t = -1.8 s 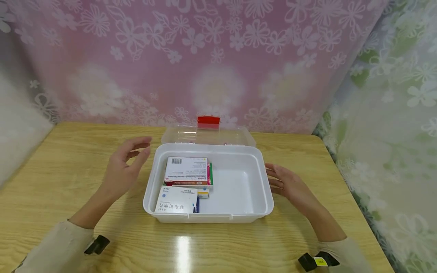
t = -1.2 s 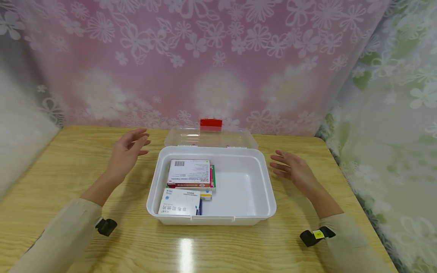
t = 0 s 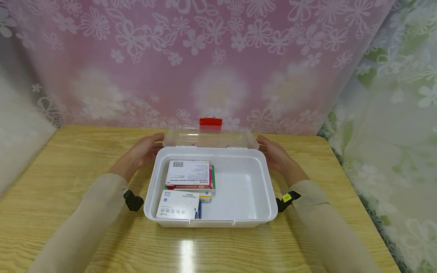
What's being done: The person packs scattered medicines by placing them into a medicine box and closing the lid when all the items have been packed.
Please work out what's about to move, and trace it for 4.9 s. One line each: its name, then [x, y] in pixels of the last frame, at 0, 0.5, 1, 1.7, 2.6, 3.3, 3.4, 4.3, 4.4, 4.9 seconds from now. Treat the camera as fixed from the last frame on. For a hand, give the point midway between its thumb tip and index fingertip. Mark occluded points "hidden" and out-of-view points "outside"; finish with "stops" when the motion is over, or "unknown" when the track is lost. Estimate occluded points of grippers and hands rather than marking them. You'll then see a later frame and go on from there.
left hand: [171, 136] [174, 134] [172, 124] [167, 116] [165, 116] [160, 126] [159, 128] [152, 130] [148, 129] [143, 138]
right hand: [259, 139] [256, 138] [259, 127] [265, 119] [273, 121] [279, 129] [280, 130] [287, 136] [287, 136] [289, 148]

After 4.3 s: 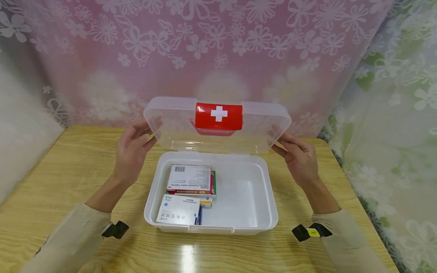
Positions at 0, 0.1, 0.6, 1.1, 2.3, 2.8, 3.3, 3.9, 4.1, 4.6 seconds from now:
white medicine box with clear lid and red handle: [214, 173] [214, 173] [214, 176] [214, 182] [214, 186] [214, 183] [215, 181] stops
left hand: [156, 130] [153, 129] [148, 137] [149, 141] [152, 166] [155, 169] [157, 169] [159, 169] [160, 171] [179, 185]
right hand: [285, 136] [285, 137] [288, 148] [288, 160] [287, 169] [284, 165] [282, 165] stops

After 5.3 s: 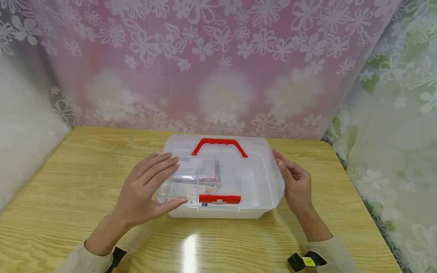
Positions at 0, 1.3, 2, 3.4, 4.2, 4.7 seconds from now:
left hand: [188, 182] [195, 188] [202, 187] [207, 199] [211, 194] [198, 189]
right hand: [282, 162] [244, 191] [241, 189] [240, 204] [237, 205] [249, 199]

